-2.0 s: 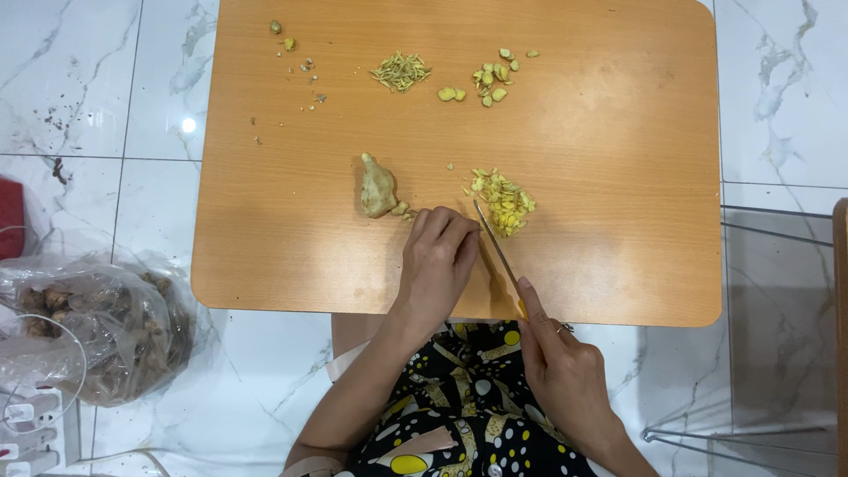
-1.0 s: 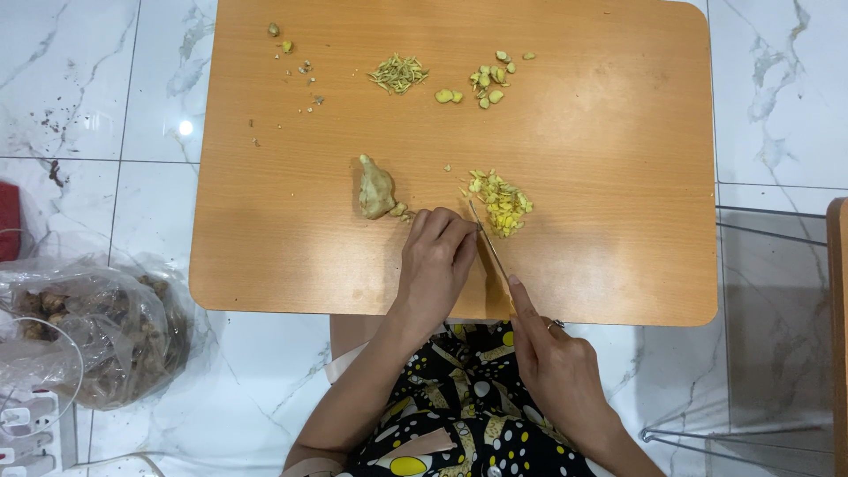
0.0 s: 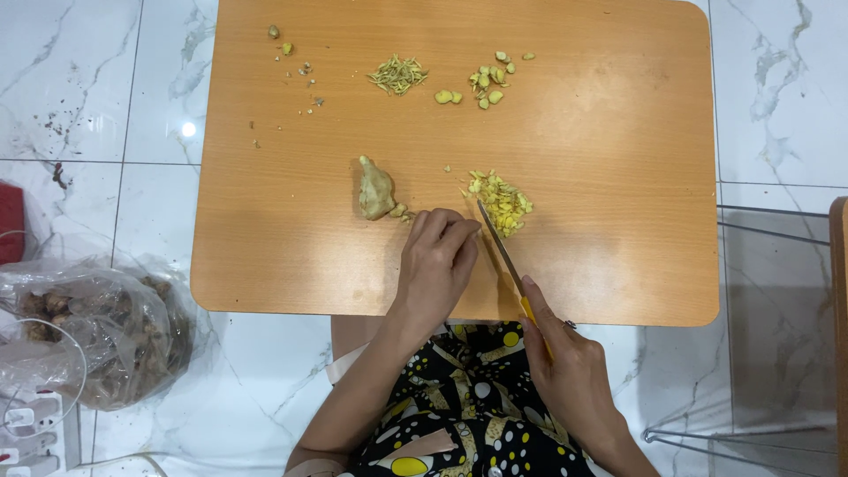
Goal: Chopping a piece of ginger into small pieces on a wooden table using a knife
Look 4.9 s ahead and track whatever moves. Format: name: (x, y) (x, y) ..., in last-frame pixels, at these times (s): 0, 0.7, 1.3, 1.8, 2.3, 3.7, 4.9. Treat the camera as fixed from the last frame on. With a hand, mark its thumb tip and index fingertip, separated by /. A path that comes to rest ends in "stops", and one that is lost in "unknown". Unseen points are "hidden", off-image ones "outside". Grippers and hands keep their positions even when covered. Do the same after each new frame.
right hand: (529, 330)/(532, 277) (527, 331)/(528, 283) (533, 340)/(529, 289) (518, 317)/(516, 270) (517, 325)/(516, 275) (520, 324)/(523, 273) (523, 327)/(528, 277)

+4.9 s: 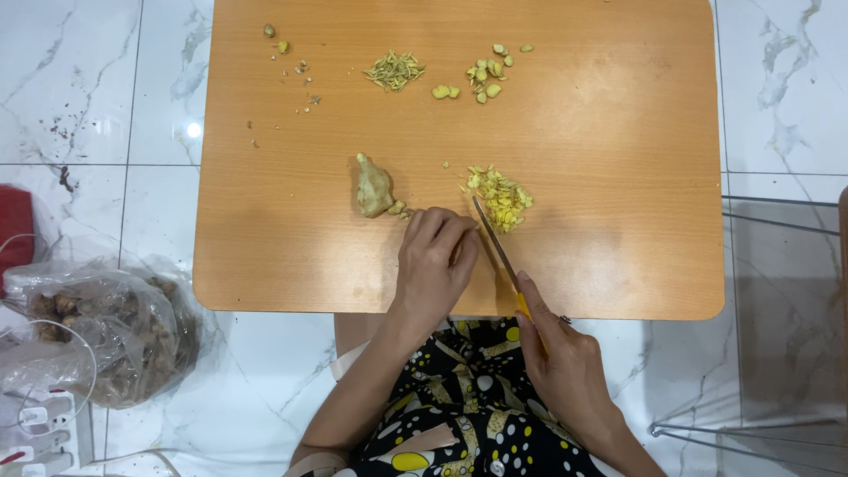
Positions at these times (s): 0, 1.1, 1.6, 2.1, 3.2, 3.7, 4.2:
right hand: (523, 323)/(527, 272) (524, 333)/(523, 279) (518, 324)/(517, 270) (518, 324)/(518, 273) (525, 320)/(520, 268) (542, 321)/(538, 269) (526, 330)/(523, 277)

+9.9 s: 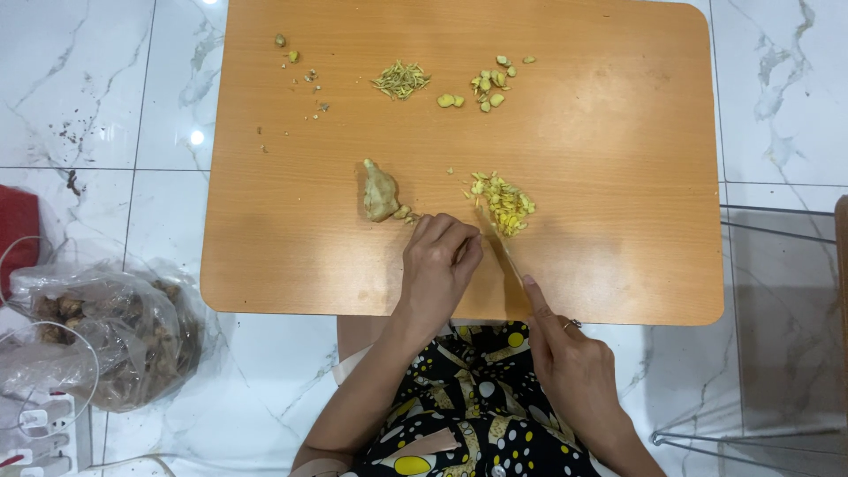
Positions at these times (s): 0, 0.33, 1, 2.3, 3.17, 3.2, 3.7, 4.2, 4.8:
right hand: (539, 327)/(536, 276) (534, 331)/(530, 278) (529, 334)/(524, 281) (528, 333)/(523, 281) (530, 324)/(520, 275) (532, 325)/(524, 276) (523, 326)/(526, 276) (524, 328)/(523, 277) (519, 324)/(518, 273)

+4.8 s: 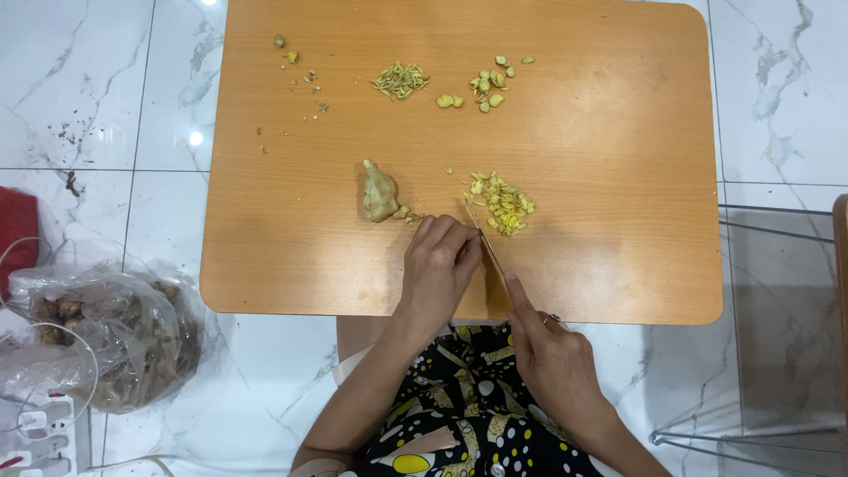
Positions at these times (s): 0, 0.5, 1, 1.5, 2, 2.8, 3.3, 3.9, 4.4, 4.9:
knife with yellow handle: (493, 256) (493, 256) (492, 255) (495, 261) (495, 260) (502, 260) (510, 255) (501, 262) (492, 252) (496, 259)
right hand: (518, 323)/(517, 272) (518, 325)/(519, 274) (517, 323)/(517, 273) (521, 326)/(520, 277) (527, 325)/(521, 276) (538, 317)/(530, 273) (537, 324)/(537, 274) (527, 330)/(525, 279) (523, 317)/(520, 268) (522, 326)/(520, 275)

